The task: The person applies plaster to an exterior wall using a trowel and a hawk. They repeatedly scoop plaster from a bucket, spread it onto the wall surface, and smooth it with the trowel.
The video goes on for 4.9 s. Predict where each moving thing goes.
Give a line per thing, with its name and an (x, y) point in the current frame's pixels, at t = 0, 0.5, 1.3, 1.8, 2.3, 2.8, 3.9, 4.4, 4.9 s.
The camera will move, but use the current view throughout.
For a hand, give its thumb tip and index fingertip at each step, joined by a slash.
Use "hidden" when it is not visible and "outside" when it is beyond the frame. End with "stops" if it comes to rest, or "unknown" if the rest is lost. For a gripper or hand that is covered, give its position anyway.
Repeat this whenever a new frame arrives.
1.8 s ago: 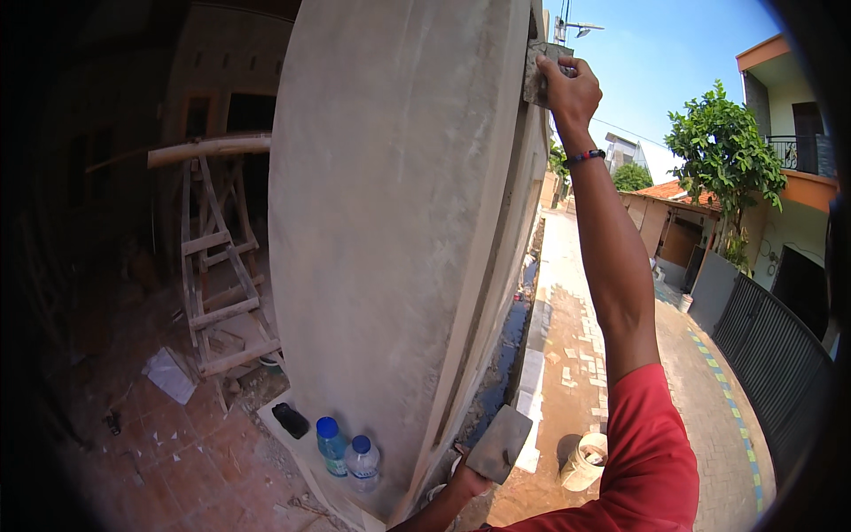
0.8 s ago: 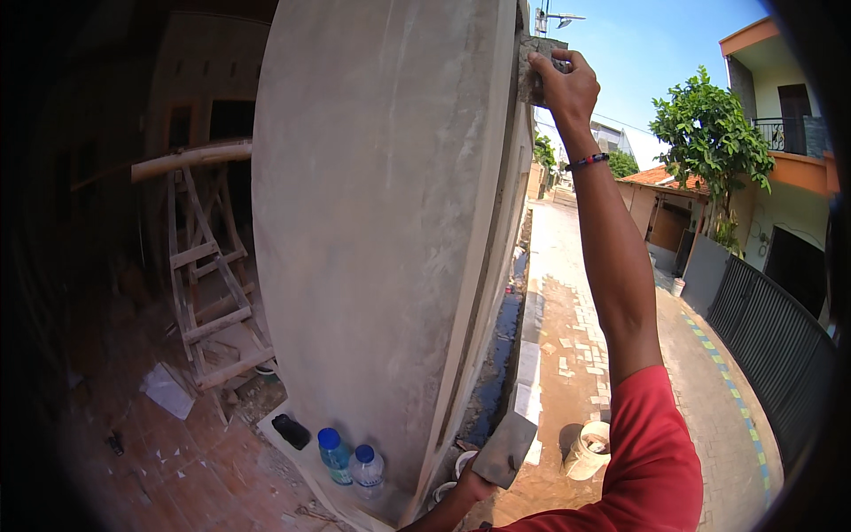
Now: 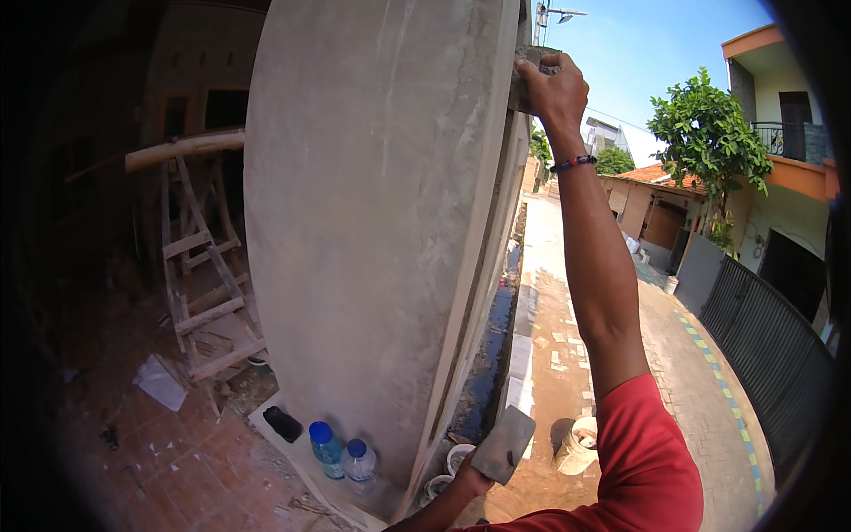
rectangular plastering hawk: (504, 444) (497, 448) (488, 451) (488, 442) (486, 447) (496, 450) hidden (507, 461) (495, 455)
small rectangular finishing trowel: (533, 80) (538, 54) (557, 103) (534, 60) (536, 153) (514, 205) (523, 213) (513, 184) (554, 101)
right hand: (522, 67)/(544, 67) (526, 38)/(552, 38) (567, 103)/(566, 94) (539, 50)/(540, 43) (543, 150)/(545, 139) (523, 193)/(524, 189) (515, 205)/(540, 197) (506, 179)/(531, 171) (561, 92)/(555, 87)

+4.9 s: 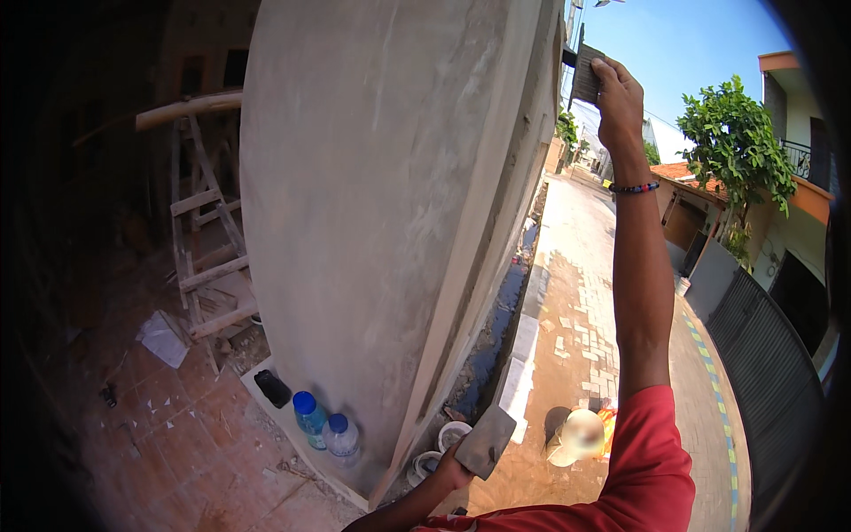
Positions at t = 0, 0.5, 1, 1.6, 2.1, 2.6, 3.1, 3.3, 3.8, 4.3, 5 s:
rectangular plastering hawk: (485, 442) (481, 433) (481, 440) (486, 445) (486, 450) (487, 457) (492, 459) (485, 457) (483, 434) (496, 437) (495, 434)
small rectangular finishing trowel: (585, 73) (554, 64) (532, 230) (521, 248) (540, 164) (519, 256) (506, 266) (546, 232) (569, 33) (538, 131) (540, 161)
right hand: (594, 64)/(588, 59) (560, 57)/(559, 48) (542, 221)/(539, 207) (532, 239)/(534, 233) (535, 160)/(562, 153) (511, 250)/(537, 241) (502, 253)/(526, 245) (555, 226)/(560, 218) (573, 8)/(590, 15) (527, 115)/(556, 116) (551, 162)/(555, 144)

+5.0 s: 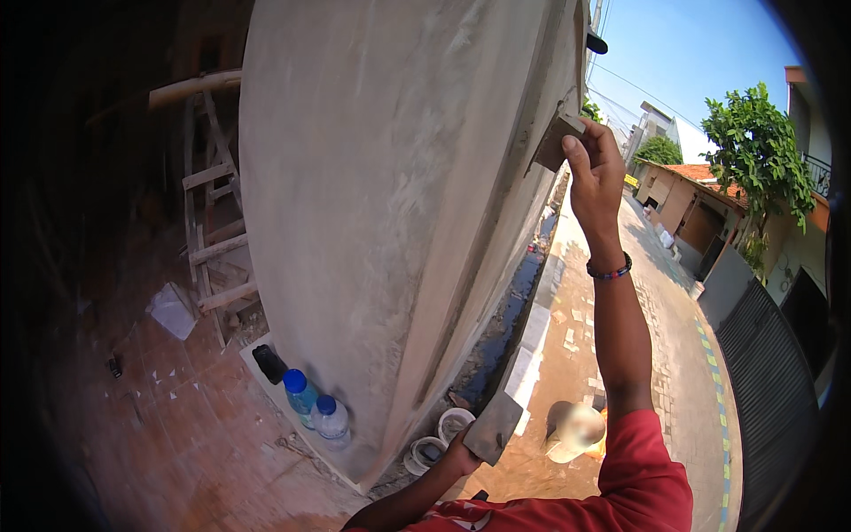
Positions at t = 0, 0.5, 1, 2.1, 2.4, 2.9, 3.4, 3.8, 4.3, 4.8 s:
rectangular plastering hawk: (493, 427) (496, 421) (498, 427) (480, 450) (484, 453) (476, 450) (465, 444) (470, 428) (478, 422) (479, 416)
small rectangular finishing trowel: (556, 140) (551, 208) (520, 267) (520, 246) (548, 172) (561, 115) (572, 187) (541, 120) (584, 57) (576, 158)
left hand: (474, 424)/(489, 422) (477, 417)/(492, 414) (479, 421)/(493, 418) (462, 441)/(479, 441) (463, 443)/(480, 443) (460, 444)/(477, 444) (449, 438)/(466, 435) (452, 423)/(469, 419) (461, 416)/(478, 413) (463, 411)/(477, 409)
right hand: (567, 141)/(573, 123) (557, 201)/(562, 186) (529, 255)/(532, 250) (512, 241)/(541, 234) (530, 159)/(561, 158) (553, 97)/(583, 101) (580, 179)/(589, 168) (551, 111)/(556, 104) (596, 51)/(597, 42) (598, 155)/(584, 154)

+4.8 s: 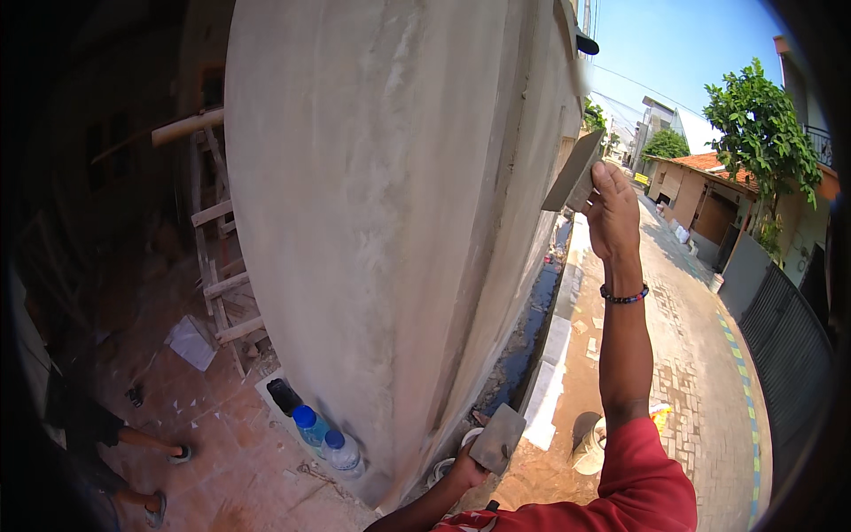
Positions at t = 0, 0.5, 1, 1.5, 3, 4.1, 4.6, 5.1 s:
rectangular plastering hawk: (497, 439) (505, 440) (502, 460) (485, 456) (508, 426) (506, 435) (471, 446) (472, 464)
small rectangular finishing trowel: (574, 172) (554, 110) (513, 257) (572, 413) (543, 426) (560, 424) (574, 265) (537, 192)
left hand: (480, 435)/(495, 432) (488, 438)/(503, 435) (482, 454)/(498, 452) (463, 449)/(485, 444) (487, 427)/(497, 406) (486, 442)/(500, 398) (447, 446)/(466, 423) (450, 459)/(467, 443)
right hand: (596, 167)/(583, 167) (553, 88)/(586, 95) (505, 257)/(533, 257) (586, 387)/(574, 394) (545, 439)/(554, 430) (564, 438)/(568, 440) (553, 293)/(586, 272) (523, 201)/(551, 182)

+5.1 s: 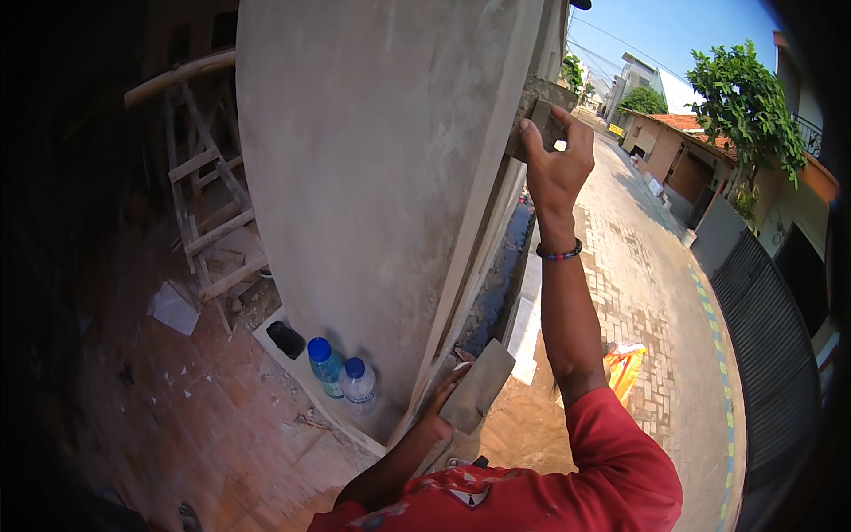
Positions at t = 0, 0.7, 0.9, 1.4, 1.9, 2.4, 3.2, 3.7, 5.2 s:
rectangular plastering hawk: (477, 386) (471, 391) (472, 391) (466, 395) (465, 399) (461, 405) (456, 400) (460, 396) (479, 399)
small rectangular finishing trowel: (540, 122) (543, 92) (533, 135) (558, 101) (506, 212) (516, 178) (567, 82) (502, 223) (513, 195)
left hand: (457, 382)/(471, 366) (451, 386)/(465, 377) (452, 383)/(467, 379) (450, 390)/(465, 385) (448, 392)/(465, 389) (442, 398)/(457, 395) (439, 396)/(454, 391) (441, 392)/(457, 387) (463, 392)/(477, 390)
right hand: (527, 129)/(552, 115) (539, 92)/(564, 82) (523, 138)/(547, 128) (548, 107)/(574, 93) (494, 223)/(516, 208) (503, 196)/(527, 182) (582, 81)/(579, 72) (517, 216)/(521, 201) (502, 205)/(527, 192)

